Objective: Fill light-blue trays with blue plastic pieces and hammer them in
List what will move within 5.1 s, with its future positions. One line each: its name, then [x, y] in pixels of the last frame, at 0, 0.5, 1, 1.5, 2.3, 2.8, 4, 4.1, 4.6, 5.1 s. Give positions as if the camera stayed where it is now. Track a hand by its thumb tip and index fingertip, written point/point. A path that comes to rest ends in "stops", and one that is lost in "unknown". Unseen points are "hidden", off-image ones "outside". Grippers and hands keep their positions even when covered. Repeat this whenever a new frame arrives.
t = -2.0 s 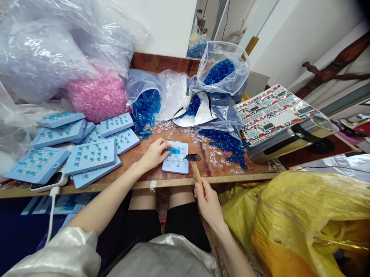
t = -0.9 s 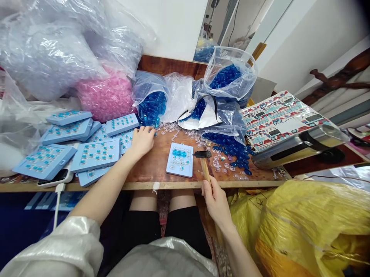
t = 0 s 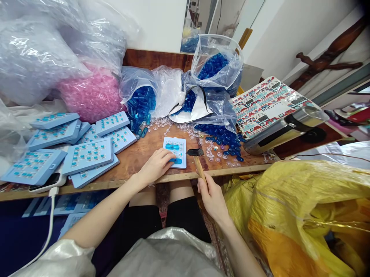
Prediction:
wooden-handled hammer: [200, 170] [197, 171] [193, 174] [202, 170] [224, 181] [204, 175] [205, 164] stops
small blue plastic piece: hidden hidden hidden hidden [198, 134] [168, 149] [169, 150] [169, 150] [169, 150] hidden
left hand: [173, 163]/[175, 160] [174, 163]/[176, 161] [172, 161]/[176, 156] [173, 158]/[175, 151] [196, 136]/[202, 135] [167, 149]/[170, 149] [172, 127]/[176, 124] [177, 120]/[182, 118] [180, 117]/[184, 114] [178, 148]/[183, 148]
right hand: [201, 179]/[196, 175] [198, 181]/[194, 175] [196, 185]/[191, 176] [202, 180]/[198, 174] [221, 186]/[216, 179] [202, 184]/[198, 180] [204, 170]/[198, 168] [206, 170]/[200, 169] [208, 170]/[201, 165] [205, 170]/[200, 165]

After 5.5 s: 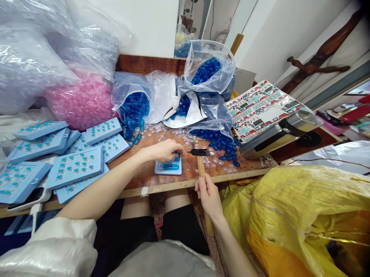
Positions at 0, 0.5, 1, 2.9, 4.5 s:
wooden-handled hammer: [202, 172] [201, 172] [202, 169] [186, 183] [192, 180]
right hand: [200, 178]/[195, 172] [200, 178]/[194, 173] [201, 180]/[196, 174] [181, 166]/[179, 167] [193, 164]/[186, 166]

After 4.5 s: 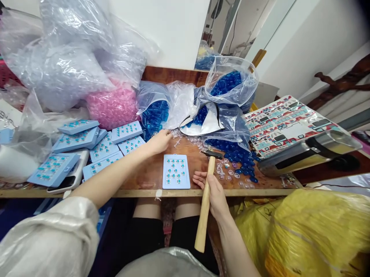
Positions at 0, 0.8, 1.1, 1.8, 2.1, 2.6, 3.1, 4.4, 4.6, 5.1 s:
wooden-handled hammer: [208, 190] [203, 192] [200, 188] [196, 177] [191, 172] [197, 176] [196, 178] [197, 175] [197, 178] [198, 181]
left hand: [168, 143]/[175, 142] [169, 161]/[171, 158] [170, 162]/[170, 158] [170, 164]/[167, 161] [170, 165]/[168, 161] [164, 157]/[171, 156] [165, 163]/[167, 162] [163, 150]/[164, 147] [166, 161]/[170, 158] [169, 162]/[170, 161]
right hand: [209, 175]/[201, 175] [202, 176]/[195, 178] [197, 177]/[192, 178] [191, 178]/[186, 173] [187, 177]/[184, 172] [197, 183]/[191, 178] [196, 187]/[191, 186] [198, 183]/[192, 179] [197, 187]/[192, 184] [199, 191]/[194, 187]

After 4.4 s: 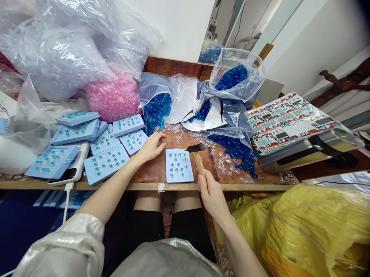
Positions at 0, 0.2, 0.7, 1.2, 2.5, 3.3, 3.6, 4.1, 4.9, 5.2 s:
wooden-handled hammer: [201, 169] [200, 173] [201, 175] [200, 177] [203, 172] [193, 165] [204, 167] [207, 173] [210, 168] [210, 172]
left hand: [166, 144]/[167, 141] [169, 155]/[174, 153] [172, 156]/[174, 155] [174, 157]/[174, 154] [155, 143]/[159, 145] [177, 156]/[175, 155] [175, 143]/[178, 141] [182, 155]/[182, 153] [176, 143]/[182, 134] [177, 133]/[178, 133]
right hand: [202, 177]/[196, 173] [200, 181]/[195, 178] [202, 185]/[197, 182] [201, 187]/[196, 183] [203, 181]/[198, 178] [194, 175]/[191, 170] [204, 173]/[198, 171] [207, 180]/[201, 176] [210, 177]/[205, 171] [210, 180]/[204, 175]

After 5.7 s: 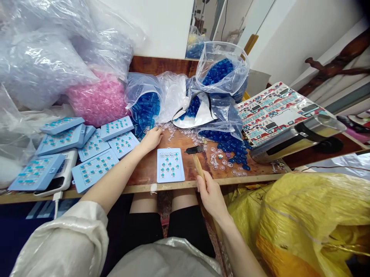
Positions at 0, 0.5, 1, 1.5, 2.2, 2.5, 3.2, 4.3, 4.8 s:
wooden-handled hammer: [199, 169] [200, 170] [197, 166] [198, 168] [199, 169] [197, 169] [199, 172] [198, 172] [187, 173]
left hand: [162, 135]/[163, 136] [176, 153]/[177, 149] [175, 154]/[178, 147] [167, 134]/[171, 134] [178, 162]/[177, 157] [178, 161]/[177, 156] [161, 132]/[164, 133] [171, 164]/[173, 163] [168, 165]/[171, 153]
right hand: [200, 177]/[195, 173] [201, 179]/[196, 174] [196, 171]/[192, 166] [198, 175]/[193, 173] [198, 176]/[193, 172] [197, 176]/[192, 169] [199, 180]/[195, 177] [198, 182]/[193, 176] [188, 182]/[185, 177]

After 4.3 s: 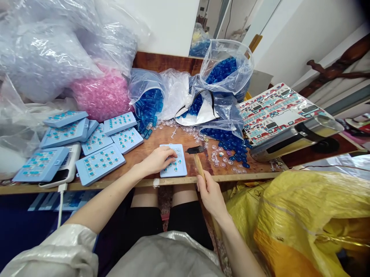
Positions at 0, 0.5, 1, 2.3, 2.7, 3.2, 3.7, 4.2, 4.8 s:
wooden-handled hammer: [200, 168] [189, 169] [187, 171] [202, 172] [179, 177] [186, 173] [187, 175] [184, 176] [199, 175]
left hand: [174, 160]/[176, 159] [171, 160]/[175, 149] [173, 162]/[175, 147] [161, 167]/[163, 164] [162, 167]/[163, 159] [164, 166]/[165, 159] [164, 167]/[165, 160] [164, 167]/[166, 158] [164, 138]/[167, 137]
right hand: [200, 177]/[196, 173] [191, 178]/[188, 172] [191, 180]/[187, 175] [201, 181]/[196, 177] [183, 187]/[179, 181] [188, 183]/[183, 176] [189, 185]/[184, 175] [187, 186]/[183, 180] [201, 186]/[196, 178]

